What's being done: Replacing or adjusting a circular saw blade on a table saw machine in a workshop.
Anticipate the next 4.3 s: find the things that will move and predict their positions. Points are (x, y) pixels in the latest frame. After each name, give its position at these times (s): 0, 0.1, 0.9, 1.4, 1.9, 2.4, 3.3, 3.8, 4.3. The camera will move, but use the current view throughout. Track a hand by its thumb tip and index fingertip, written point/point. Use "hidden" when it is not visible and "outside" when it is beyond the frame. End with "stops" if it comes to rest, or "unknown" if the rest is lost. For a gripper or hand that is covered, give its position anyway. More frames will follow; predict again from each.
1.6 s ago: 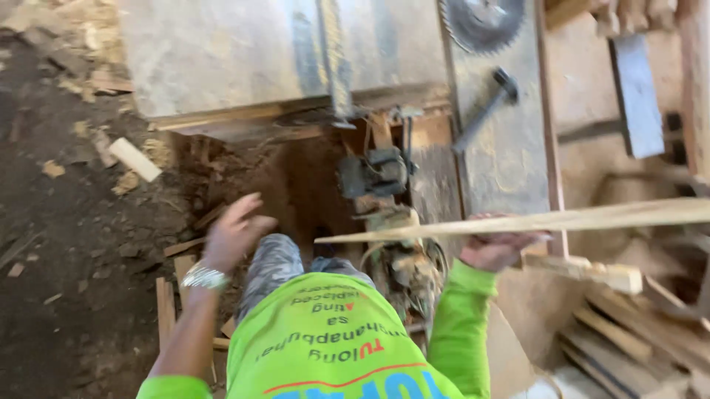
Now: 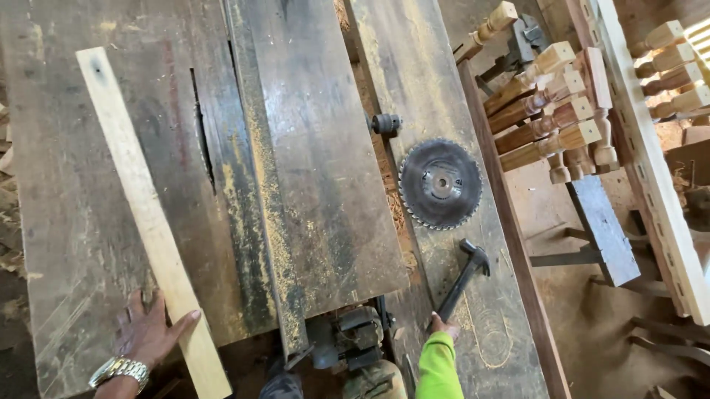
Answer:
long pale wooden plank: (150, 219) (150, 221) (138, 160) stops
black claw hammer: (460, 286) (461, 287) (302, 238) (35, 156) (95, 178) (130, 178) (32, 177) outside outside
left hand: (198, 312)/(162, 284) (199, 313)/(164, 284) (111, 287)/(60, 281) (61, 289)/(62, 285) (78, 280)/(76, 282) (80, 282)/(74, 284) (103, 284)/(89, 281) (97, 291)/(78, 289) (120, 289)/(105, 286)

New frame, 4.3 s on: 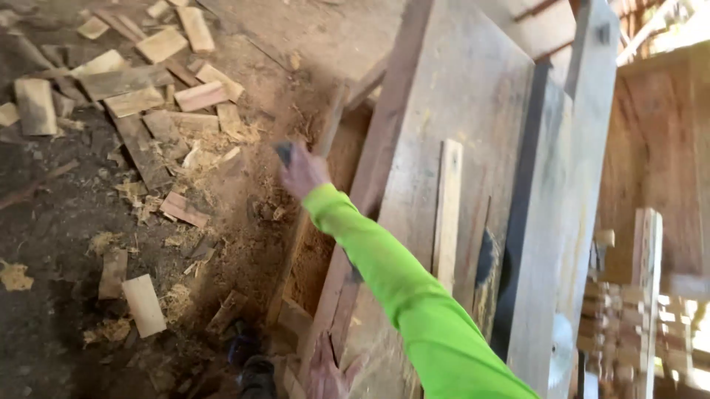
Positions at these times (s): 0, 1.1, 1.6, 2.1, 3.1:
black claw hammer: (286, 155) outside outside outside outside
wooden saw tabletop: (479, 199) (479, 199) hidden hidden (502, 288)
left hand: (363, 363)/(324, 339) (314, 370)/(293, 363) unknown
right hand: (303, 175)/(292, 163) outside outside outside outside

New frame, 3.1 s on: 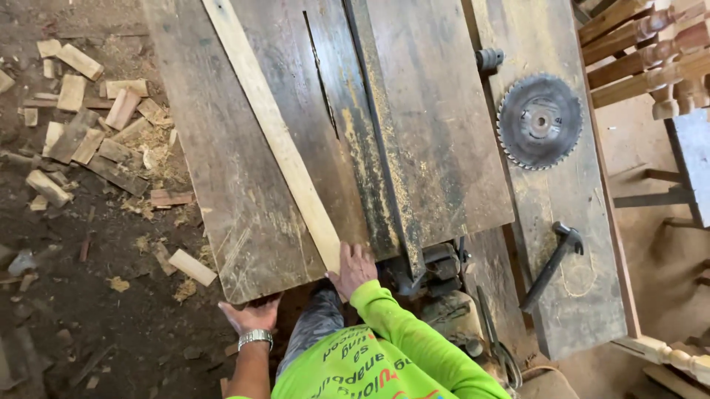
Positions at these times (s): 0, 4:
wooden saw tabletop: (322, 100) (282, 97)
left hand: (218, 306)/(247, 286) outside
right hand: (331, 274)/(347, 247) (548, 347)/(552, 230)

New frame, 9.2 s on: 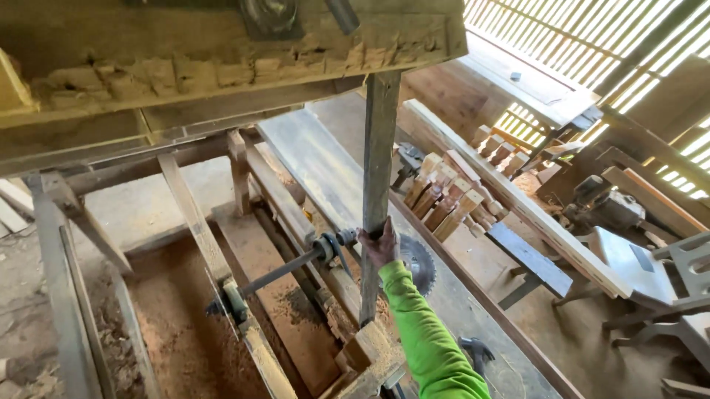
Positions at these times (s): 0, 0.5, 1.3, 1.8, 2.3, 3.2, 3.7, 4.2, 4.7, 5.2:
black claw hammer: (477, 357) (477, 357) (477, 357) (480, 388) (472, 394) (187, 313) (176, 314) (183, 312) stops
long dark metal fence bar: (377, 188) (380, 240) (378, 254) stops
right hand: (348, 232)/(381, 216) (367, 246)/(385, 232) outside outside outside (223, 316)/(213, 291) (222, 308)/(211, 294) (228, 306)/(220, 291) (224, 302)/(213, 287) (226, 300)/(214, 288)

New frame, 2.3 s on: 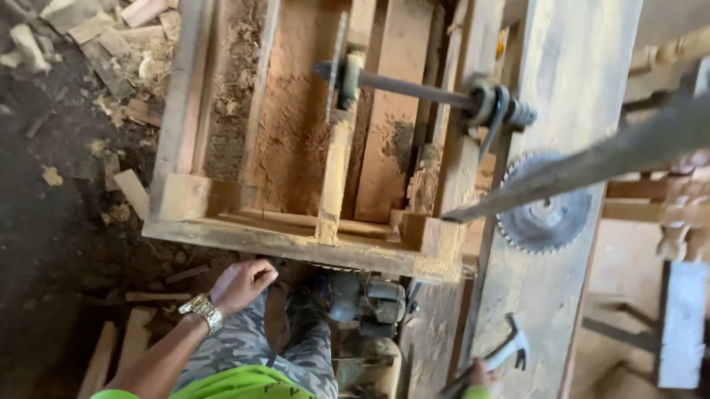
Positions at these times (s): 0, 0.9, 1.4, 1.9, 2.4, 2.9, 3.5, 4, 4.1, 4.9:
black claw hammer: (488, 364) (289, 14) (276, 4) (285, 8) outside (285, 2) outside outside outside outside
left hand: (272, 274)/(271, 276) (184, 168)/(157, 151) (193, 170)/(170, 155) (192, 171)/(173, 158) (192, 169)/(175, 158) (192, 170)/(175, 160) (188, 165)/(174, 161) (191, 167)/(176, 161) (192, 168)/(178, 163) (197, 174)/(181, 163)
right hand: (470, 357)/(486, 363) (330, 63)/(340, 24) (336, 53)/(337, 28) (343, 57)/(347, 33) (341, 46)/(343, 19) (344, 46)/(344, 21) (334, 36)/(333, 16) (333, 35)/(333, 16) (349, 0)/outside (342, 49)/(342, 26)

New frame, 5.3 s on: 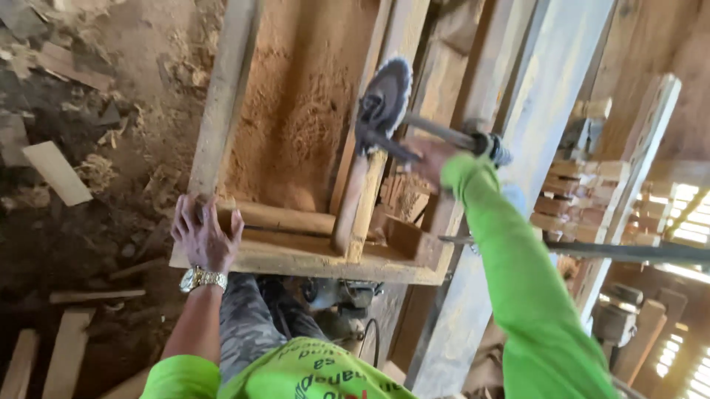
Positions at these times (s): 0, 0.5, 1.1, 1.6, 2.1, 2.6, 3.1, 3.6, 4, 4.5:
black claw hammer: (397, 151) (366, 250) (347, 273) stops
dark metal arbor nut: (372, 104) (372, 104) (374, 97) (375, 91) (370, 93) (377, 89) (372, 90) (373, 97) (369, 91) (365, 88)
left hand: (238, 205)/(218, 192) (270, 169)/(262, 154) (374, 82)/(372, 93) (370, 50)/(377, 77) (357, 57)/(366, 80) (351, 55)/(366, 71) (360, 62)/(370, 76) (362, 72)/(364, 85) (361, 63)/(363, 81) (363, 65)/(368, 78)
right hand: (411, 151)/(401, 130) (360, 290)/(371, 283) (332, 298)/(348, 289) (335, 289)/(354, 285) stops

